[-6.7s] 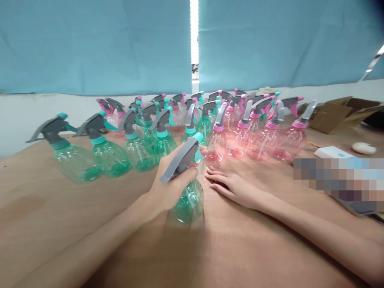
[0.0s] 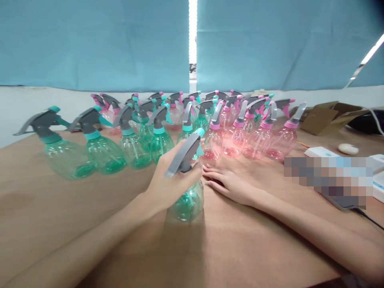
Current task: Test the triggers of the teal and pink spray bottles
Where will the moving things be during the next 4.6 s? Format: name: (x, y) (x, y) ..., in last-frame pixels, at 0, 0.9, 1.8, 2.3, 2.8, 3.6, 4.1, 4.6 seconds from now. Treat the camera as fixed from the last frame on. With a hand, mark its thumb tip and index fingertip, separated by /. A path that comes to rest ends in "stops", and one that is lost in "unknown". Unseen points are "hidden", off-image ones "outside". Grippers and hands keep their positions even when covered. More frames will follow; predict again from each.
teal spray bottle with grey trigger head: (187, 184) (38, 214) (24, 171) (22, 170) (21, 160) stops
teal spray bottle with grey trigger head: (64, 150) (64, 150) (64, 150) (65, 163) (52, 188) (159, 171) (159, 168) (159, 168)
left hand: (200, 164)/(201, 157) (37, 200)/(41, 198) (15, 152)/(8, 146) (10, 155)/(1, 149) outside (184, 235)/(194, 235) (273, 260)/(288, 245) (287, 279)/(303, 257)
right hand: (208, 184)/(199, 176) (133, 184)/(133, 177) (18, 178)/(55, 144) (33, 175)/(63, 151) (8, 210)/(53, 168) (162, 196)/(169, 161) (184, 176)/(181, 176) (185, 170)/(183, 171)

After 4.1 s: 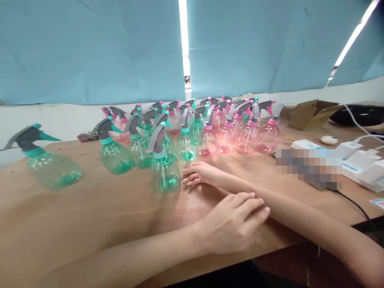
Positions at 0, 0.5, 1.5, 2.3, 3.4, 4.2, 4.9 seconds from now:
teal spray bottle with grey trigger head: (164, 165) (164, 165) (164, 165) (164, 166) hidden (173, 173) (173, 173)
left hand: (257, 225)/(268, 213) (268, 238)/(280, 222) (195, 196)/(209, 191) (171, 146)/(171, 139) unknown
right hand: (184, 171)/(182, 171) (185, 167)/(183, 168) (194, 167)/(193, 169) (161, 193)/(168, 158) (197, 185)/(192, 171) stops

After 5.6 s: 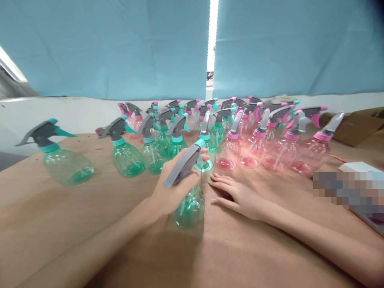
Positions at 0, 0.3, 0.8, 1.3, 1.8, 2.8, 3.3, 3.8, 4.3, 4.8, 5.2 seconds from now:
left hand: (200, 173)/(207, 155) (198, 172)/(204, 162) (196, 175)/(203, 161) (199, 173)/(207, 156) (201, 174)/(209, 156) (199, 173)/(207, 159) (200, 177)/(207, 158) (198, 182)/(207, 156) (196, 180)/(202, 168) (197, 178)/(204, 159) (198, 177)/(205, 150)

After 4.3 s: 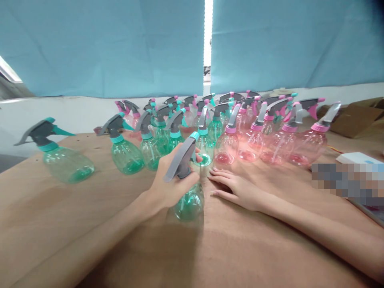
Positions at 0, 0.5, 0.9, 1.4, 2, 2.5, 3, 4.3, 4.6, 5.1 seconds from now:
left hand: (193, 173)/(199, 161) (195, 171)/(201, 152) (195, 170)/(201, 144) (196, 170)/(201, 145) (196, 169)/(200, 144) (194, 171)/(201, 150) (196, 175)/(198, 160) (201, 172)/(203, 147) stops

